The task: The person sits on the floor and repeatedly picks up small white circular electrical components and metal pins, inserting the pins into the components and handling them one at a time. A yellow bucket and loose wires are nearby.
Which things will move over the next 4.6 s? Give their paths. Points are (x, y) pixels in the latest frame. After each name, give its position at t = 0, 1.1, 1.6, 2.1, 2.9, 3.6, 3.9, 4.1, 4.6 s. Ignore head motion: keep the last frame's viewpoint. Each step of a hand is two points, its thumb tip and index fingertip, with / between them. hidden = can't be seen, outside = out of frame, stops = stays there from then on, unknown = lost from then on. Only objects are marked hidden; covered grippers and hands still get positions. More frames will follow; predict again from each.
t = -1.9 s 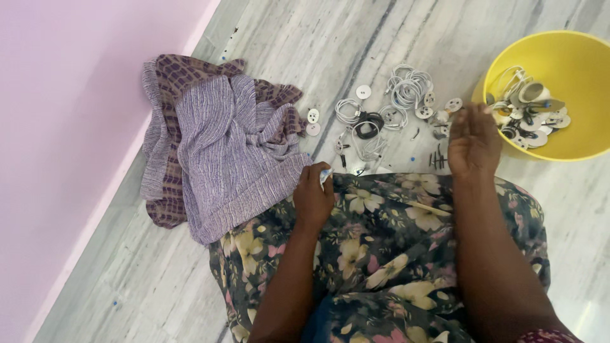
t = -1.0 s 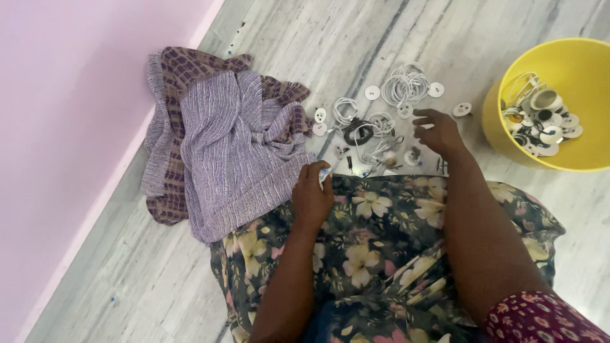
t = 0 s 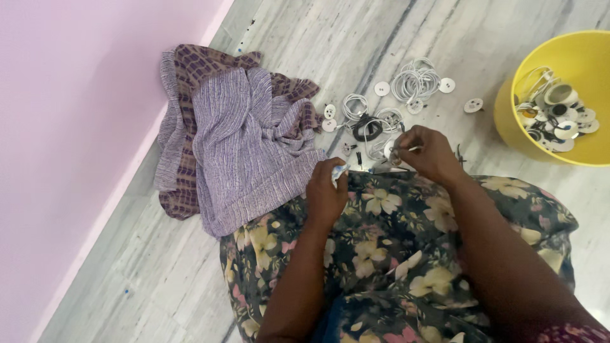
small blue and white cloth: (338, 173) (354, 185) (347, 200) (354, 203) (346, 182) (350, 181) (351, 182) (350, 196) (369, 204)
white round component with black wire: (392, 150) (369, 173) (360, 180) (357, 173) (358, 173) (360, 173) (360, 173) (357, 176) hidden
left hand: (344, 174)/(341, 162) (360, 186)/(359, 173) (358, 183)/(355, 177) (351, 174)/(350, 171) (350, 178)/(349, 166) (353, 181)/(353, 169) (356, 180)/(353, 167) (358, 182)/(352, 170) (376, 197)/(372, 182)
right hand: (399, 153)/(406, 147) (373, 175)/(376, 167) (365, 186)/(362, 181) (363, 185)/(363, 168) (367, 180)/(367, 174) (365, 180)/(367, 175) (364, 180)/(364, 175) (361, 182)/(361, 175) (366, 193)/(358, 160)

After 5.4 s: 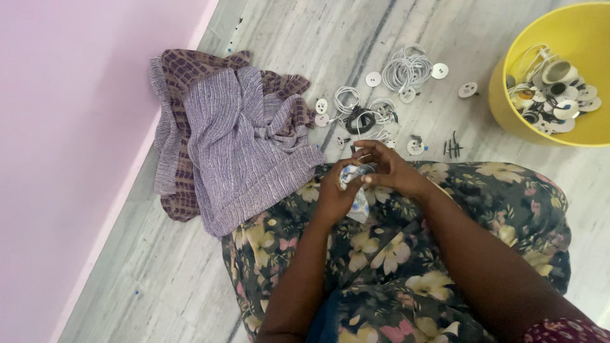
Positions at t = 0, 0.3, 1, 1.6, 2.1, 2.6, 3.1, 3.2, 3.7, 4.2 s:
small blue and white cloth: (356, 189) (340, 174) stops
white round component with black wire: hidden (355, 163) (442, 99) (564, 100) stops
left hand: (365, 176)/(358, 164) (345, 165)/(332, 151) (338, 168)/(333, 158) stops
right hand: (365, 179)/(358, 147) (364, 167)/(362, 166) (444, 108)/(448, 106) (415, 148)/(417, 134) (414, 147)/(414, 135) (412, 148)/(412, 135) (403, 153)/(408, 135) (404, 154)/(410, 136) (408, 139)/(414, 134) (403, 152)/(395, 133)

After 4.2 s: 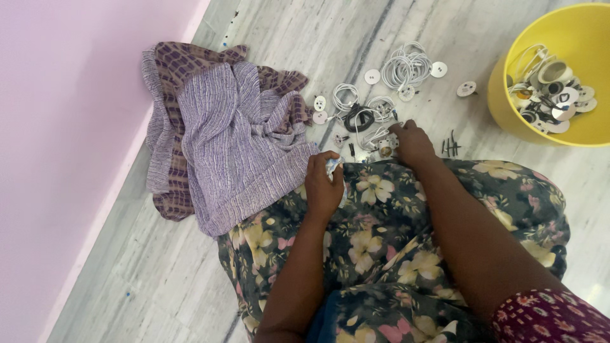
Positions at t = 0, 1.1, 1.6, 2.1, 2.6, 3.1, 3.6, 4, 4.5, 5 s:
small blue and white cloth: (334, 168) (348, 179) (351, 174) (350, 164) (353, 167) (342, 165) (344, 164) stops
left hand: (339, 166)/(334, 157) (351, 165)/(343, 156) (353, 162)/(347, 151) (356, 162)/(351, 148) (360, 168)/(357, 154) (348, 163)/(343, 148) (351, 164)/(346, 150) stops
right hand: (398, 149)/(391, 130) (364, 164)/(364, 157) (370, 163)/(360, 143) (368, 157)/(361, 142) (368, 157)/(360, 141) (366, 161)/(356, 145) (367, 157)/(360, 141) (365, 161)/(358, 142) (366, 158)/(358, 140) (367, 153)/(362, 135)

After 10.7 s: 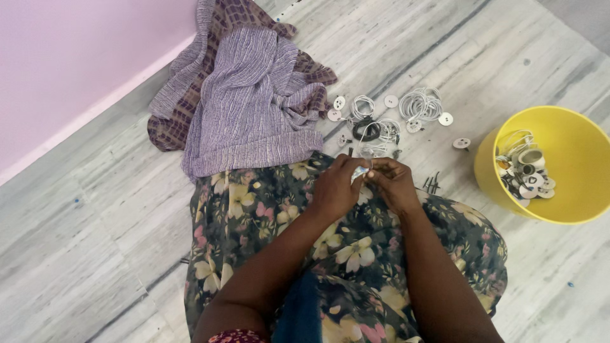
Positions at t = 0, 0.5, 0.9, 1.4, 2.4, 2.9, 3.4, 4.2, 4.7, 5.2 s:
small blue and white cloth: (358, 173) (357, 172) (358, 174) (354, 172) (355, 173) (348, 182) (353, 184) (352, 184) (352, 187) (335, 175)
white round component: (367, 168) (366, 167) (368, 165) (364, 165) (365, 169) (364, 166) (368, 173) (370, 181) (371, 181) (497, 161)
left hand: (362, 180)/(364, 166) (361, 179)/(364, 165) (361, 179)/(364, 164) (357, 177)/(359, 162) (360, 177)/(361, 162) (350, 184)/(353, 171) (356, 186)/(362, 174) (355, 187)/(361, 176) (355, 188)/(361, 178) (339, 176)/(342, 165)
right hand: (369, 172)/(368, 162) (369, 172)/(368, 162) (370, 171)/(370, 160) (367, 172)/(366, 162) (363, 175)/(361, 165) (362, 177)/(358, 168) (359, 183)/(356, 176) (356, 190)/(353, 182) (357, 190)/(354, 181) (486, 171)/(483, 161)

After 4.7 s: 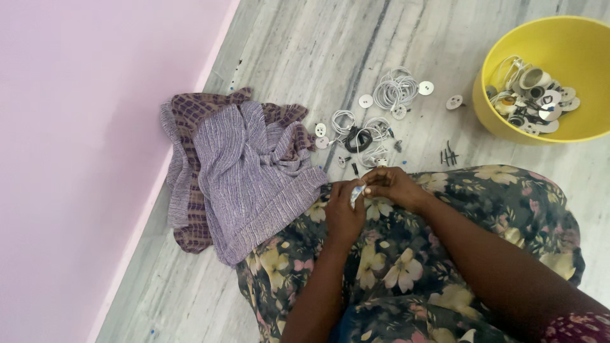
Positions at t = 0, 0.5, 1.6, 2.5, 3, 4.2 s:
small blue and white cloth: (356, 194) (337, 191) (331, 191) (352, 192) (350, 188) (347, 190)
white round component: (362, 186) (473, 103) (565, 102) stops
white round component with blue part: (399, 111) (399, 111) (399, 117) (362, 179) stops
left hand: (360, 194)/(360, 182) (341, 190)/(338, 179) (334, 191)/(332, 180) (354, 187)/(349, 176) (353, 190)/(350, 179) (350, 191)/(348, 180)
right hand: (366, 191)/(361, 184) (478, 110)/(470, 102) (400, 138)/(401, 120) (373, 186)/(370, 175) (369, 186)/(368, 180) (367, 187)/(366, 179)

